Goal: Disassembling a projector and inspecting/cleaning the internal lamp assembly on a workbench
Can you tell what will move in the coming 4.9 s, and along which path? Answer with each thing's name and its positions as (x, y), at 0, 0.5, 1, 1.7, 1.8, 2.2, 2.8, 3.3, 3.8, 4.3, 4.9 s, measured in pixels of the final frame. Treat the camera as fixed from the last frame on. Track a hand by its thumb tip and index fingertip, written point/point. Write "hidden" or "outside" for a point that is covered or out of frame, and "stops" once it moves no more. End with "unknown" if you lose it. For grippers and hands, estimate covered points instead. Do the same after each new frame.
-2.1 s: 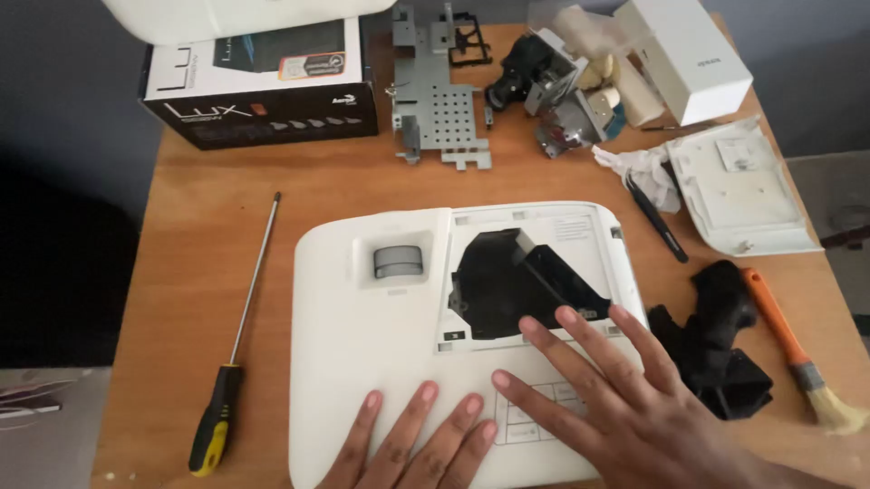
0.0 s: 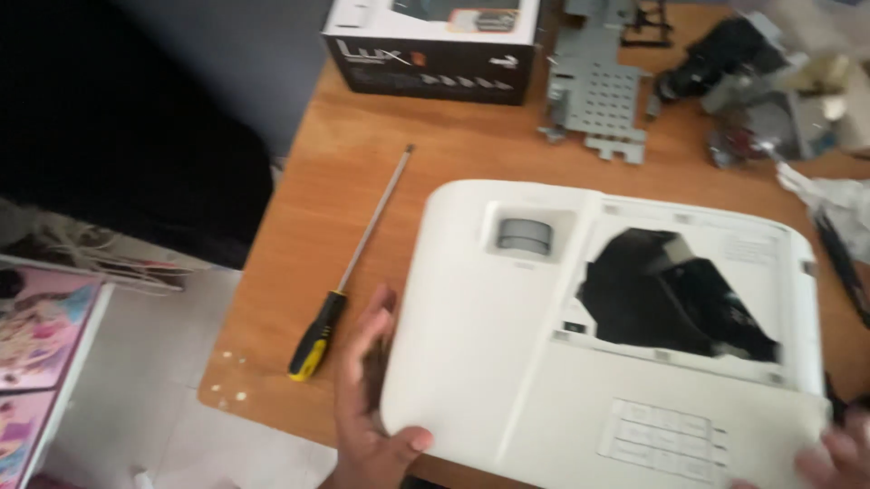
white projector: (605, 346) (595, 353) (601, 347) (589, 329) (582, 324) (637, 324) (576, 323) (584, 322) (586, 328) (597, 335) (610, 333)
left hand: (425, 438)/(380, 316) (451, 449)/(395, 306) (455, 426)/(397, 302) (436, 311)/(446, 270) (426, 302)/(426, 263) unknown

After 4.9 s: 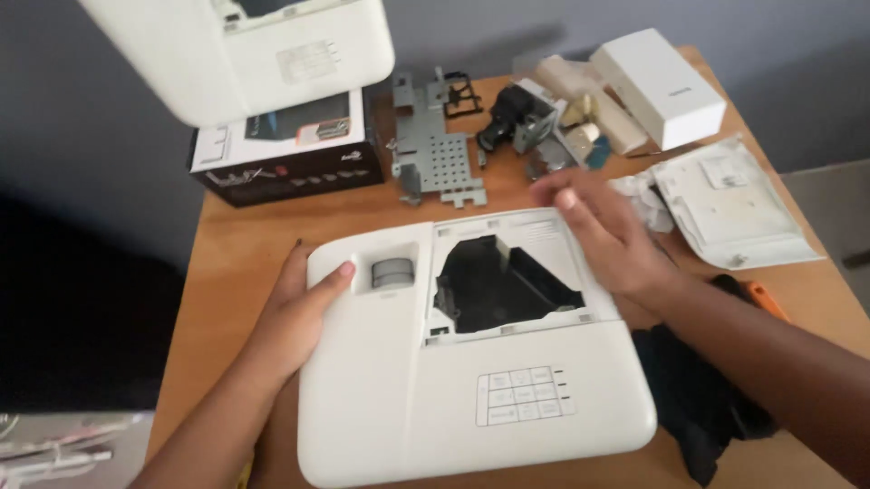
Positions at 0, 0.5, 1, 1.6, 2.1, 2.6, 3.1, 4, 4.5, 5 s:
long screwdriver with black and yellow handle: (299, 244) (299, 244) (299, 244) (299, 244) (281, 379) hidden hidden (293, 337) (319, 219) (319, 219)
black cleaning cloth: (700, 394) (700, 394) (700, 394) (710, 378) (702, 387) (697, 377) stops
black tweezers: (650, 239) (650, 239) (650, 239) (650, 239) (650, 239) (650, 239) (650, 239) (629, 222) (625, 249) (615, 250)
left hand: (351, 263)/(339, 254) (334, 259)/(340, 266) (269, 363)/(255, 304) (267, 384)/(264, 390) (276, 385)/(252, 355) (254, 354)/(237, 316) (257, 370)/(220, 337) (289, 376)/(267, 334) (258, 350)/(262, 309) (401, 302)/(389, 232)
right hand: (562, 189)/(535, 179) (499, 284)/(469, 222) (640, 301)/(614, 224) (733, 293)/(732, 281) (670, 291)/(675, 278) (637, 339)/(678, 359) (703, 352)/(760, 379) (652, 278)/(621, 248) (646, 270)/(615, 252) (639, 279)/(630, 277)

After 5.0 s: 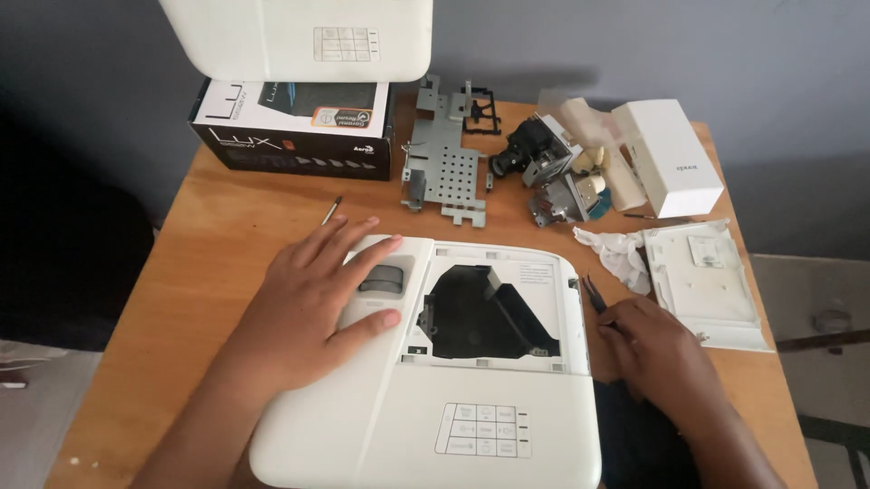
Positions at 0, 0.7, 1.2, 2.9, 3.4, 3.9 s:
black tweezers: (598, 302) (609, 324) stops
projector lamp assembly: (557, 202) (560, 192) (596, 186) (554, 198) (549, 219) (567, 215)
left hand: (394, 315)/(396, 242) (382, 301)/(392, 242) (391, 318)/(402, 250) (573, 230)/(573, 150) (549, 256)/(557, 178) (578, 256)/(590, 184)
right hand: (613, 334)/(605, 329) (588, 237)/(566, 166) (613, 224)/(617, 151) unknown

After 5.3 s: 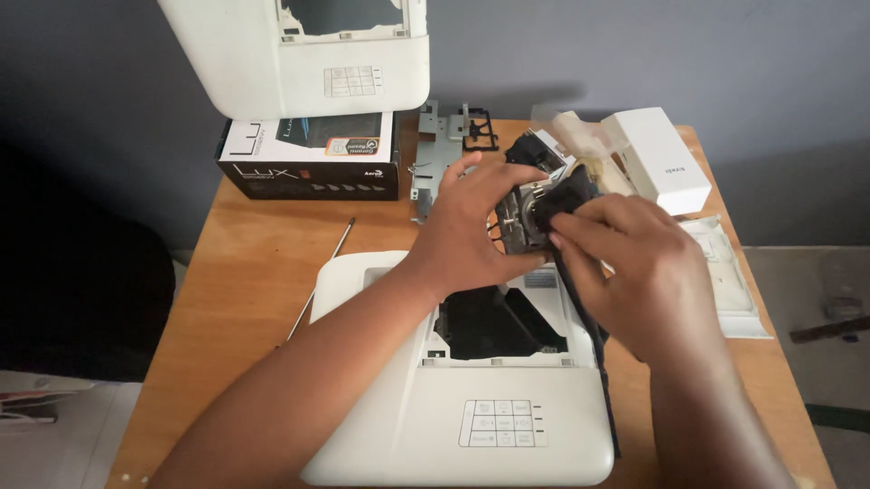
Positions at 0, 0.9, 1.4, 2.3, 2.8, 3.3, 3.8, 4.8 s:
black cleaning cloth: (574, 238) (568, 247) (560, 233) (571, 204) (555, 214) (560, 211) (558, 213) (555, 217)
projector lamp assembly: (530, 217) (522, 214) (520, 212) (529, 209) (520, 203) (523, 207) (517, 198) (515, 193)
left hand: (543, 256)/(544, 184) (543, 253)/(537, 180) (538, 250)/(536, 178) (551, 248)/(540, 176) (542, 236)/(533, 169) (546, 242)/(539, 173) (538, 232)/(531, 165) (538, 227)/(526, 158)
right hand: (566, 234)/(556, 223) (581, 242)/(561, 234) (578, 250)/(555, 235) (581, 243)/(561, 209) (574, 254)/(551, 228) (571, 254)/(552, 223) (584, 259)/(546, 233) (583, 263)/(542, 229)

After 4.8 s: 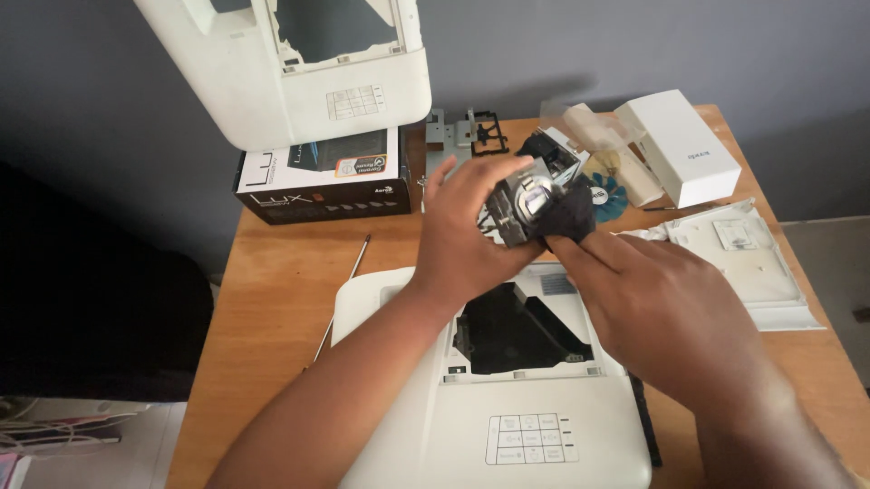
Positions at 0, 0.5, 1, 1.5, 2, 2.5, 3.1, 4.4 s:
black cleaning cloth: (570, 220) (572, 217) (568, 221) (570, 215) (574, 215) (578, 211) (640, 260) (632, 272)
projector lamp assembly: (523, 201) (524, 203) (532, 214) (530, 208) (534, 207) (534, 209) (537, 215) (601, 194)
left hand: (551, 234)/(531, 165) (548, 234)/(531, 168) (556, 248)/(538, 178) (556, 241)/(534, 174) (551, 237)/(541, 172) (547, 233)/(540, 175) (548, 226)/(533, 191) (490, 198)/(475, 128)
right hand: (602, 268)/(555, 236) (597, 267)/(559, 238) (589, 281)/(565, 231) (583, 274)/(567, 222) (592, 282)/(560, 238) (586, 264)/(555, 219) (757, 177)/(778, 117) (634, 207)/(661, 182)

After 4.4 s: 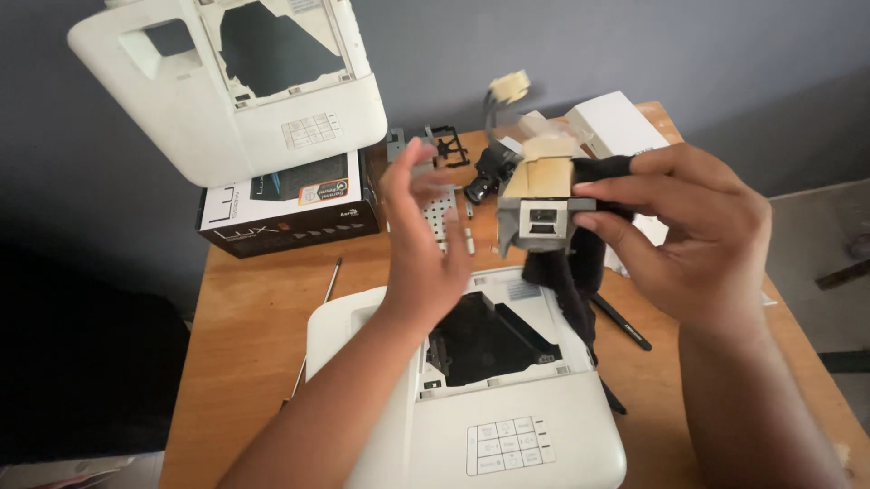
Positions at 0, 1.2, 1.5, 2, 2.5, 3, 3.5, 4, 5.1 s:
black cleaning cloth: (578, 272) (593, 262) (577, 269) (582, 276) (591, 259) (564, 285) (573, 302) (575, 288) (591, 276)
projector lamp assembly: (541, 201) (518, 222) (521, 236) (535, 245) (536, 237) (516, 244) (527, 253) (533, 248) (549, 248)
left hand: (441, 213)/(417, 148) (533, 261)/(502, 183) (538, 264)/(518, 193) (534, 291)/(532, 209) (488, 244)/(525, 212) (515, 277)/(520, 213) (545, 290)/(534, 225) (530, 280)/(527, 220) (559, 235)/(552, 220)
right hand: (574, 210)/(593, 185) (610, 201)/(635, 152) (620, 208)/(579, 197) (587, 265)/(577, 216) (628, 202)/(594, 183) (582, 262)/(548, 234) (598, 270)/(554, 246) (585, 237)/(553, 227) (612, 247)/(573, 236)

